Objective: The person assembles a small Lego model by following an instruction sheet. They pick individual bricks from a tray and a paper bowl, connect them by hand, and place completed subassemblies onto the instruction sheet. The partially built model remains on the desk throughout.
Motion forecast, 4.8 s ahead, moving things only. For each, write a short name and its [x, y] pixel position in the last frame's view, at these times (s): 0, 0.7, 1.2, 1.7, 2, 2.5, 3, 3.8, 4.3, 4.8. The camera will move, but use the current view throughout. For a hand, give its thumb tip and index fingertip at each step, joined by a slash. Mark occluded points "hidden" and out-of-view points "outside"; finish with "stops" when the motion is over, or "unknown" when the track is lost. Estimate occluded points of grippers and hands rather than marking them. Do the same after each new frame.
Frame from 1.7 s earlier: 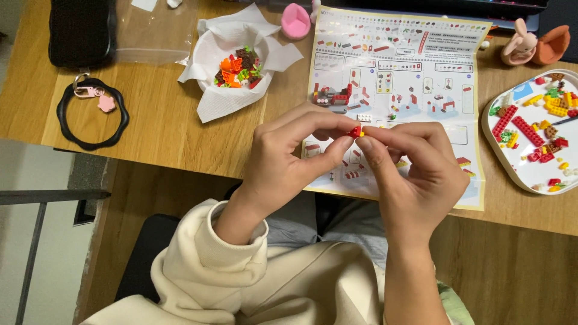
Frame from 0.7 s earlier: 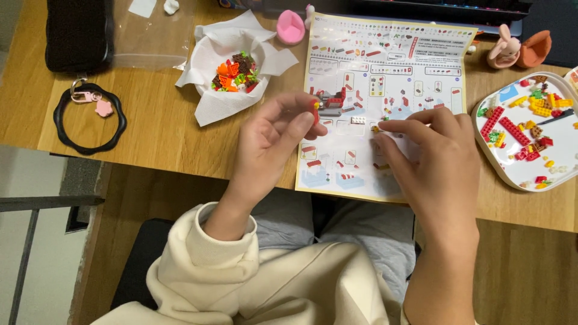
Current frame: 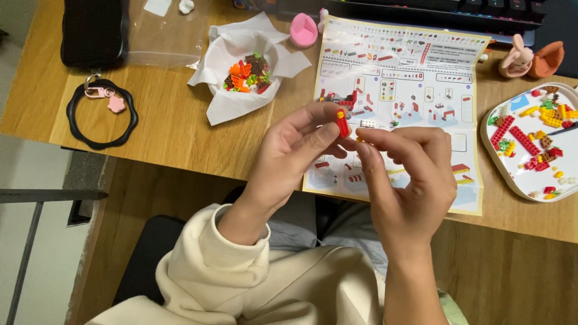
red Lego brick with yellow end: [343, 125] [343, 126] [342, 120] [341, 125] [346, 123] [345, 125] [345, 135] [346, 156] [316, 126] [314, 142]
tiny yellow Lego piece: [359, 139] [349, 136] [348, 129] [348, 130] [349, 131] [350, 132] [348, 145] [350, 165] hidden hidden
left hand: [334, 129]/[343, 113] [340, 133]/[341, 118] [340, 130]/[341, 113] [338, 131]/[341, 118] [341, 131]/[342, 115] [337, 127]/[343, 111] [339, 139]/[348, 123] [342, 158]/[352, 141] [315, 136]/[322, 121] [314, 146]/[321, 133]
right hand: [365, 140]/[367, 131] [357, 135]/[358, 129] [354, 130]/[356, 123] [358, 132]/[356, 125] [362, 129]/[357, 125] [354, 140]/[363, 124] [356, 145]/[361, 138] [360, 144]/[362, 137] [375, 143]/[389, 109] [372, 162]/[372, 151]

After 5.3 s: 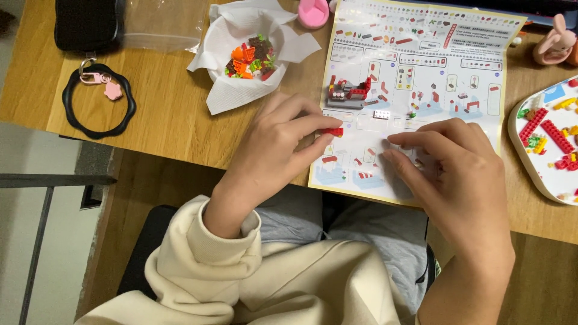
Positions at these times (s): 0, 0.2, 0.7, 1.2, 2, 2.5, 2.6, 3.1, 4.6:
red Lego brick with yellow end: [333, 132] [334, 125] [334, 125] [334, 125] [334, 125] [334, 125] [334, 125] [334, 125] [333, 69]
red and gray Lego model: [348, 93] [348, 93] [348, 93] [348, 93] [348, 93] [348, 93] [348, 93] [348, 93] [339, 81]
left hand: [329, 135]/[339, 122] [331, 142]/[339, 120] [326, 173]/[339, 121] [327, 173]/[339, 121] [309, 168]/[331, 117] [318, 165]/[335, 108] [322, 165]/[337, 105] [322, 167]/[336, 101] [336, 74]/[339, 66]
right hand: [393, 152]/[391, 140] [396, 148]/[397, 137] [400, 148]/[400, 138] [404, 128]/[402, 102] [397, 125]/[399, 105] [388, 135]/[388, 114] [372, 149]/[378, 121] [369, 149]/[376, 124] [365, 65]/[363, 55]

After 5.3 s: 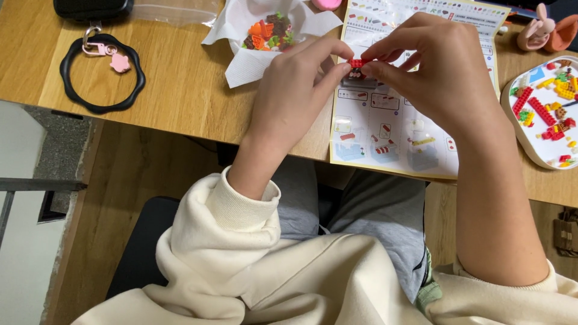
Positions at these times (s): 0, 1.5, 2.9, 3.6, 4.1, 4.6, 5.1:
red and gray Lego model: [359, 76] [365, 65] [362, 64] [359, 67] [359, 67] [361, 67] [361, 71]
left hand: [348, 66]/[348, 60] [333, 162]/[340, 86] [344, 75]/[343, 69] [340, 69]/[349, 54] [348, 65]/[348, 56] [349, 68]/[347, 57] [349, 70]/[346, 62]

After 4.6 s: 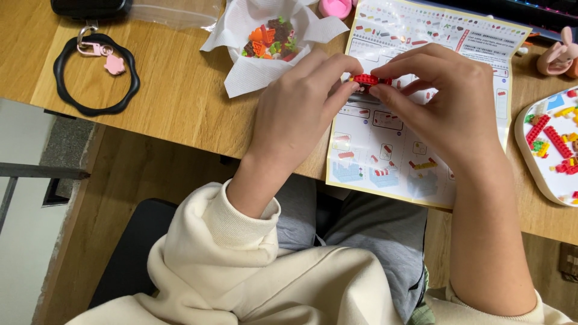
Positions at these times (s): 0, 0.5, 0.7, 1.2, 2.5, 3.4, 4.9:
red Lego brick with yellow end: [365, 79] [364, 83] [363, 82] [379, 77] [411, 110] [399, 66] [374, 87]
red and gray Lego model: [367, 89] [365, 93] [365, 93] [375, 87] [396, 113] [396, 87] [376, 96]
left hand: [355, 85]/[354, 73] [355, 87]/[353, 78] [356, 88]/[353, 79] [361, 99]/[357, 51] [393, 139]/[406, 107] [379, 96]/[374, 68] [355, 109]/[358, 74]
right hand: [372, 88]/[372, 75] [373, 90]/[375, 80] [374, 90]/[375, 80] [382, 90]/[389, 77] [408, 122]/[419, 109] [414, 102]/[416, 62] [386, 115]/[397, 67]

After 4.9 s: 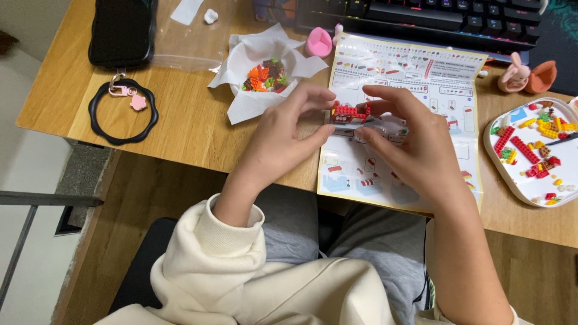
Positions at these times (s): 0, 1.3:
left hand: [332, 129]/[332, 100] [326, 149]/[334, 92]
right hand: [359, 132]/[364, 93] [406, 134]/[401, 112]

